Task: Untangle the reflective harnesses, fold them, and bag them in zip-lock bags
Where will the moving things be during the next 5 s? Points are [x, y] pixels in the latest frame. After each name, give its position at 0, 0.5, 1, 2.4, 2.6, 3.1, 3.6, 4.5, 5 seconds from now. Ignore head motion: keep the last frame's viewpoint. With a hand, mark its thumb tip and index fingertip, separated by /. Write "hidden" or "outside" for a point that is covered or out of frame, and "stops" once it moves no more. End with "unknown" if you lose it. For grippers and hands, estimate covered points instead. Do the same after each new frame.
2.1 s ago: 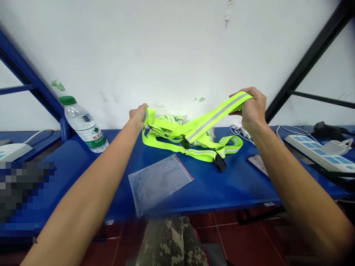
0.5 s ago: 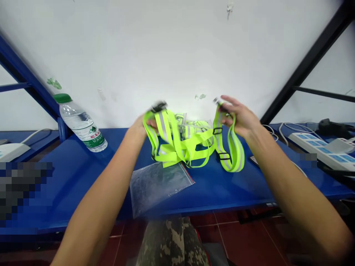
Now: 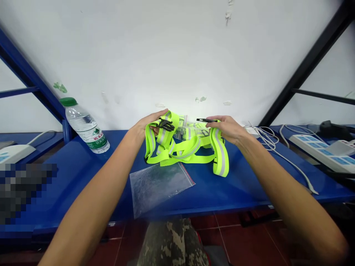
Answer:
neon yellow reflective harness: [186, 144] [189, 150] [189, 152] [193, 152] [194, 150] [191, 142] [188, 146] [198, 136] [200, 59]
left hand: [170, 110]/[167, 117] [181, 118]/[179, 116] [182, 137]/[175, 120] [185, 139]/[181, 118] [181, 134]/[179, 115] [178, 128]/[179, 112] [179, 135]/[180, 122] [153, 127]/[156, 121] [156, 44]/[146, 55]
right hand: [204, 126]/[206, 121] [193, 134]/[191, 132] [193, 140]/[191, 130] [192, 139]/[196, 143] [201, 141]/[201, 133] [218, 118]/[219, 109] [208, 130]/[204, 125] [240, 100]/[241, 107] [257, 48]/[252, 61]

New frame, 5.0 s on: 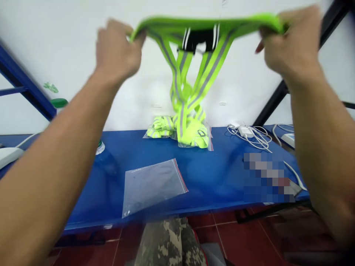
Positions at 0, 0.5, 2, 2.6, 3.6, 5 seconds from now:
neon yellow reflective harness: [194, 63] [186, 147] [185, 148] [186, 147] [183, 146] [187, 143]
left hand: [151, 48]/[141, 59] [160, 171]/[155, 159] [200, 175]/[195, 165] [203, 168]/[197, 164] [175, 158]/[173, 154] [199, 158]/[197, 145]

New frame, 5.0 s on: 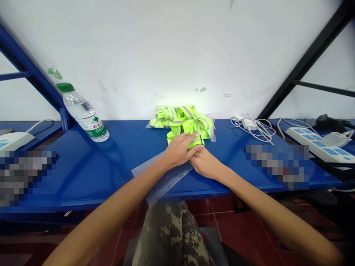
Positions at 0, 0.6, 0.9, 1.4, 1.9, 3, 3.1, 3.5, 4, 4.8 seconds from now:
left hand: [200, 145]/[198, 133] [195, 156]/[190, 146] [185, 157]/[185, 144] [187, 149]/[192, 137] [189, 138]/[186, 145] [183, 141]/[183, 138] [183, 142]/[183, 138] [183, 142]/[184, 139] [181, 141]/[179, 141] [178, 131]/[178, 137]
right hand: [190, 159]/[186, 158] [195, 157]/[191, 150] [193, 159]/[192, 147] [197, 149]/[193, 144] [194, 144]/[195, 150] [195, 137]/[196, 139] [198, 133]/[197, 134] [186, 129]/[183, 122] [191, 159]/[189, 149] [191, 138]/[189, 136]

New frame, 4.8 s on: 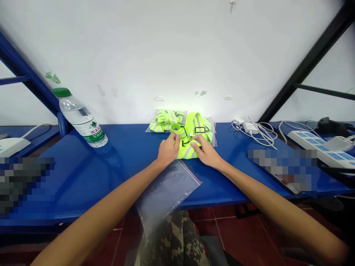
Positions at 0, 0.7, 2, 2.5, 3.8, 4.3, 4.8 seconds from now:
neon yellow reflective harness: [189, 139] [190, 141] [187, 142] [187, 146] [187, 143] [188, 140] [185, 137]
left hand: [179, 136]/[179, 141] [182, 141]/[181, 138] [183, 136]/[183, 139] [180, 137]/[183, 138] [179, 130]/[179, 134] [180, 126]/[181, 129] [179, 121]/[181, 121]
right hand: [192, 144]/[190, 141] [191, 154]/[191, 150] [189, 146]/[192, 149] [189, 142]/[192, 146] [190, 136]/[194, 135] [183, 142]/[191, 135] [180, 142]/[186, 140]

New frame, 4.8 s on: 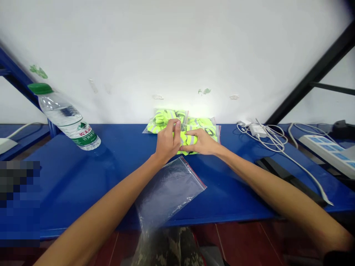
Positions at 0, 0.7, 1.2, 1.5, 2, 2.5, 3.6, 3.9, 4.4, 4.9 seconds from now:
neon yellow reflective harness: [186, 142] [182, 142] [174, 142] [184, 137] [196, 134] [200, 133] [197, 139] [198, 144] [199, 145] [197, 154]
clear zip-lock bag: [168, 192] [168, 192] [167, 192] [170, 162] [169, 154] [168, 153] [160, 156] [158, 150] [157, 148] [161, 135]
left hand: [179, 125]/[181, 123] [177, 131]/[177, 128] [181, 186]/[178, 175] [172, 164]/[181, 166] [188, 166]/[186, 168] [188, 164]/[188, 165] [188, 154]/[185, 160] [181, 147]/[183, 145] [180, 140]/[177, 138] [183, 139]/[182, 141]
right hand: [180, 148]/[186, 145] [182, 152]/[180, 146] [177, 149]/[178, 142] [183, 144]/[185, 138] [191, 141]/[195, 136] [197, 137]/[199, 135] [196, 143]/[195, 137] [196, 145]/[195, 144] [196, 149]/[195, 138] [190, 158]/[188, 144]

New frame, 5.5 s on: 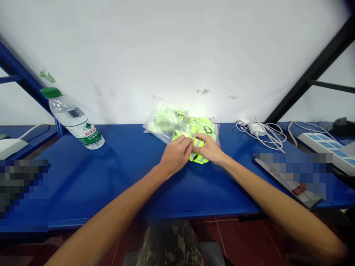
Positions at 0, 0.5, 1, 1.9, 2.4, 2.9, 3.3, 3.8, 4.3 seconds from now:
neon yellow reflective harness: [193, 146] [194, 139] [195, 138] [195, 139] [188, 138] [179, 132] [184, 133] [180, 130] [181, 129]
clear zip-lock bag: [166, 126] [180, 126] [181, 125] [186, 129] [184, 130] [177, 129] stops
left hand: [192, 144]/[193, 146] [199, 149]/[193, 134] [189, 141]/[190, 135] [206, 159]/[203, 138] [191, 150]/[190, 133] [176, 142]/[177, 136] [194, 148]/[188, 138] [181, 142]/[182, 143] [182, 143]/[182, 143]
right hand: [187, 148]/[186, 137] [193, 138]/[196, 131] [195, 137]/[198, 130] [200, 132]/[208, 136] [195, 131]/[200, 138] [191, 139]/[191, 136] [196, 133]/[198, 135] [195, 142]/[192, 139] [198, 145]/[191, 144]

